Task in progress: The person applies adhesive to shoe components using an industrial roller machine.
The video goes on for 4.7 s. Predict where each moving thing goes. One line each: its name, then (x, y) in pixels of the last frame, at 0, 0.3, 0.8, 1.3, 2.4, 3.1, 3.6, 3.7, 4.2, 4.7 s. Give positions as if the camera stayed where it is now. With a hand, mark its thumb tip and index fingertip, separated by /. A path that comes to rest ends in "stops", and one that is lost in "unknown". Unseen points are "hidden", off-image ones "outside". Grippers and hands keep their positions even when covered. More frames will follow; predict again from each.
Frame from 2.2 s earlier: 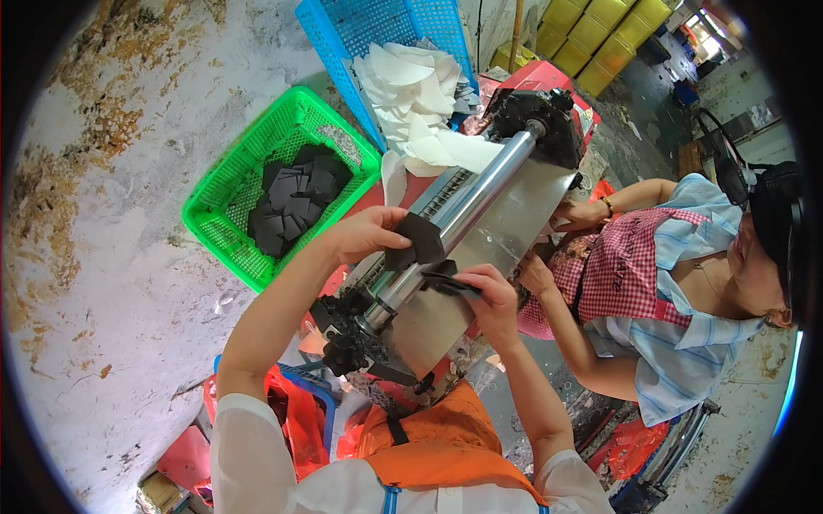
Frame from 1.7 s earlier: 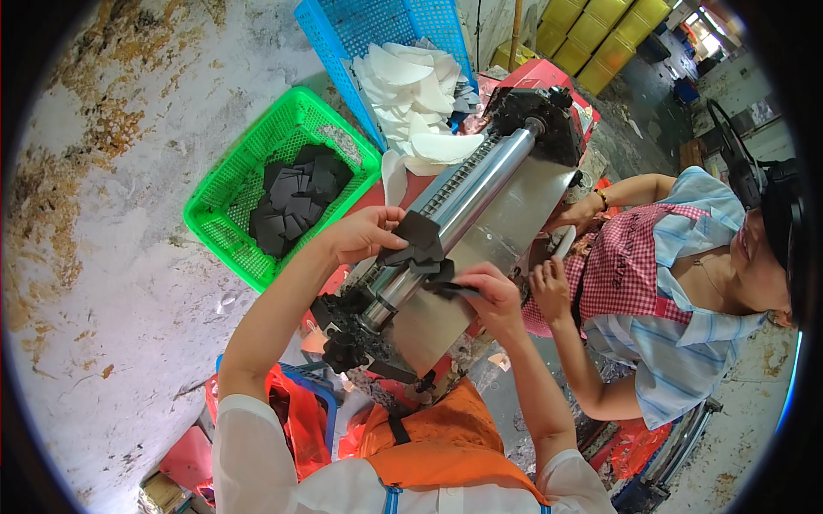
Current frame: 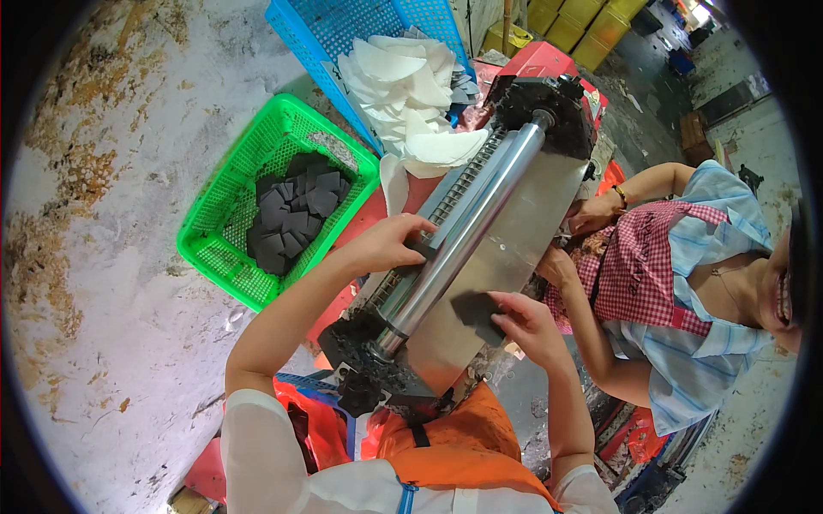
red plastic bag: (315, 430) (315, 430) (315, 430) (284, 476) (284, 456) (293, 433) (273, 476) (273, 476) (295, 429) (285, 448)
tied bundle of black pieces: hidden hidden hidden hidden hidden (306, 440) (316, 333) stops
tied bundle of black pieces: hidden hidden hidden hidden hidden hidden (287, 480) (320, 464) (354, 371) (357, 373)
bunch of black pieces: (419, 247) (415, 266) (281, 217) hidden hidden hidden hidden hidden hidden hidden
left hand: (421, 256)/(428, 235) (410, 256)/(413, 246) (282, 225)/(260, 205) (277, 393)/(260, 384) (262, 457)/(238, 458) (317, 431)/(289, 433) (305, 482)/(281, 475) (329, 472)/(304, 463) (299, 421)/(276, 419) (337, 481)/(316, 452)
right hand: (491, 314)/(485, 289) (493, 300)/(500, 285) (536, 467)/(502, 461) outside (314, 404)/(301, 392) (318, 428)/(303, 417) (340, 375)/(330, 350) (346, 433)/(323, 402) (366, 390)/(346, 364) (385, 475)/(364, 437)

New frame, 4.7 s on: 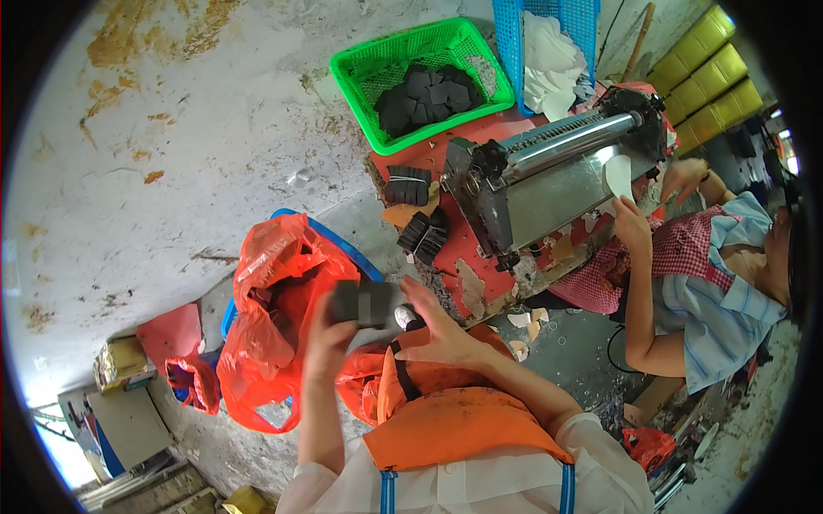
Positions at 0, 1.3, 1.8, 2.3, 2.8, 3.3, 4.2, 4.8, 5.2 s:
thick stack of black pieces: (360, 303) (530, 345) (521, 336) (522, 336) (517, 342) (507, 329) (480, 311) (474, 289) (497, 301)
left hand: (351, 324)/(342, 289) (517, 363)/(531, 319) (521, 357)/(515, 316) (518, 357)/(507, 315) (525, 362)/(499, 316) (523, 353)/(492, 310) (483, 321)/(466, 294) (473, 311)/(466, 269) (465, 302)/(466, 271)
right hand: (406, 343)/(413, 282) (541, 321)/(539, 334) (537, 312)/(543, 324) (557, 338)/(551, 350) (544, 332)/(544, 345) (527, 314)/(527, 329) (544, 321)/(551, 311) (485, 300)/(487, 284) (512, 314)/(512, 291)

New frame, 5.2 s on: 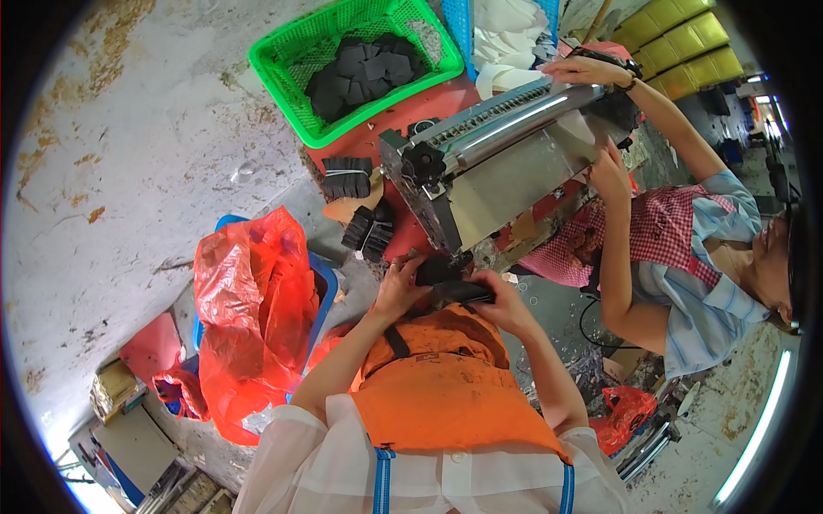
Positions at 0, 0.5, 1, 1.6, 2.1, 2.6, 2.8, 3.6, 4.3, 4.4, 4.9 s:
thick stack of black pieces: (457, 289) (483, 273) (491, 189) (513, 190) (521, 207) (508, 202) (520, 188) (528, 211) (513, 191) (529, 195) (517, 207)
bunch of black pieces: hidden hidden hidden hidden (469, 145) (463, 114) (473, 126) (475, 133) (475, 97) (477, 101) (469, 123)
left hand: (424, 291)/(422, 258) (481, 290)/(486, 248) (454, 102)/(456, 85) (479, 124)/(481, 126) (480, 137)/(479, 135) (468, 110)/(471, 111) (478, 123)/(482, 124) (477, 128)/(485, 126) (473, 100)/(482, 89) (471, 101)/(480, 91) (466, 113)/(475, 102)
right hand: (473, 304)/(472, 280) (468, 290)/(474, 250) (510, 208)/(507, 181) (522, 213)/(526, 179) (522, 220)/(526, 187) (519, 210)/(523, 186) (523, 206)/(532, 178) (525, 215)/(528, 192) (525, 202)/(527, 176) (526, 204)/(531, 178) (519, 216)/(521, 184)

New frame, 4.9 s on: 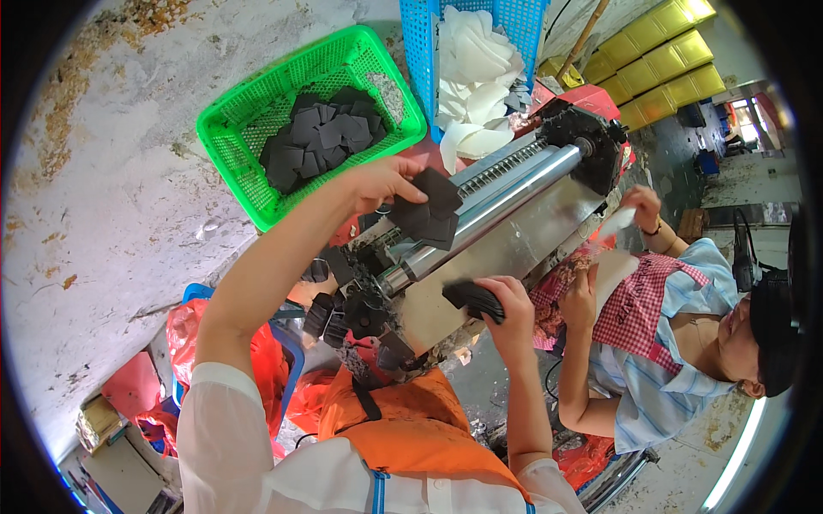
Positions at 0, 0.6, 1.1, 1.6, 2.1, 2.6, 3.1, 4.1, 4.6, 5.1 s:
thick stack of black pieces: (475, 299) (482, 292) (487, 302) (469, 297) (471, 294) (484, 297) (477, 311) (475, 292) (476, 298) (493, 296)
bunch of black pieces: (427, 208) (423, 212) (416, 196) (321, 124) hidden hidden hidden hidden hidden hidden
bunch of black pieces: hidden hidden hidden hidden (430, 193) (440, 221) (433, 224) (441, 198) (433, 226) (439, 223)
left hand: (423, 199)/(435, 182) (418, 208)/(431, 195) (409, 185)/(422, 171) (352, 135)/(340, 112) (429, 202)/(434, 190) (442, 220)/(446, 213) (435, 223)/(440, 216) (434, 197)/(440, 179) (424, 225)/(440, 206) (432, 212)/(444, 193)
right hand: (477, 306)/(479, 277) (474, 307)/(478, 280) (482, 310)/(488, 286) (479, 299)/(480, 275) (476, 301)/(480, 272) (484, 303)/(491, 278) (480, 320)/(487, 300) (488, 290)/(491, 277) (472, 303)/(483, 287) (483, 292)/(498, 279)

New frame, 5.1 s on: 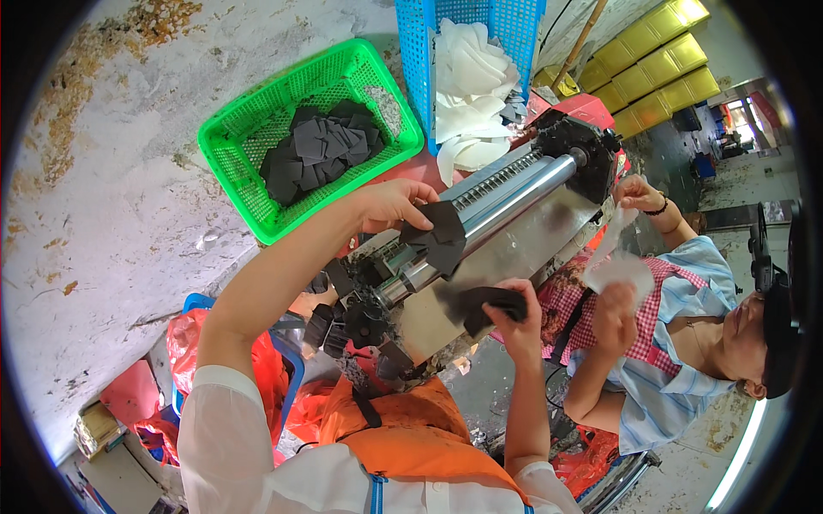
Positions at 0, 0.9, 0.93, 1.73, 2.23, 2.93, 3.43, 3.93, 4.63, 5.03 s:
thick stack of black pieces: (490, 306) (481, 318) (482, 314) (466, 293) (469, 296) (475, 306) (467, 290) (466, 285) (476, 302) (467, 288)
bunch of black pieces: (436, 235) (266, 136) (263, 138) stops
bunch of black pieces: hidden hidden hidden (436, 212) (425, 215) (431, 219) (447, 216) (437, 198) (378, 183) hidden
left hand: (430, 224)/(442, 205) (272, 146)/(246, 134) (275, 148)/(246, 133) (438, 206)/(439, 197) (434, 212)/(435, 201) (432, 220)/(439, 204) (438, 210)/(447, 198) (431, 194)/(435, 181) (371, 174)/(368, 161) (407, 214)/(415, 199)
right hand: (480, 302)/(495, 289) (485, 329)/(490, 310) (487, 325)/(491, 306) (478, 300)/(480, 285) (481, 300)/(485, 289) (477, 309)/(477, 286) (478, 297)/(482, 281) (482, 298)/(481, 275) (490, 316)/(487, 286) (479, 302)/(477, 277)

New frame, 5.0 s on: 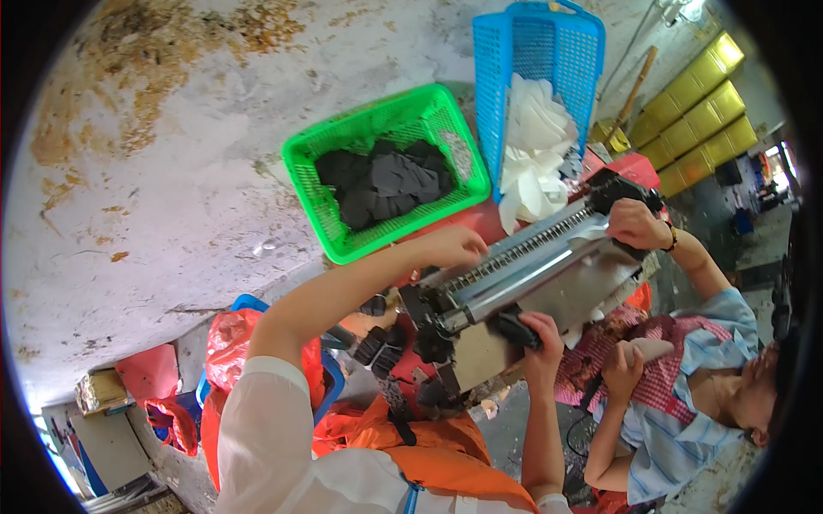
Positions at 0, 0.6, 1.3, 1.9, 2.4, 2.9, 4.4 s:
thick stack of black pieces: (516, 329) (511, 331) (517, 348) (510, 338) (518, 344) (517, 343) (512, 333)
left hand: (469, 255)/(477, 243) (496, 264)/(497, 260) (487, 266)/(494, 256) (439, 233)/(447, 214) (483, 267)/(491, 253) (493, 271)/(498, 266) (482, 259)/(490, 245)
right hand: (524, 344)/(526, 320) (523, 344)/(525, 323) (523, 355)/(525, 337) (523, 356)/(530, 330) (522, 346)/(527, 328) (523, 340)/(528, 323) (524, 329)/(533, 317)

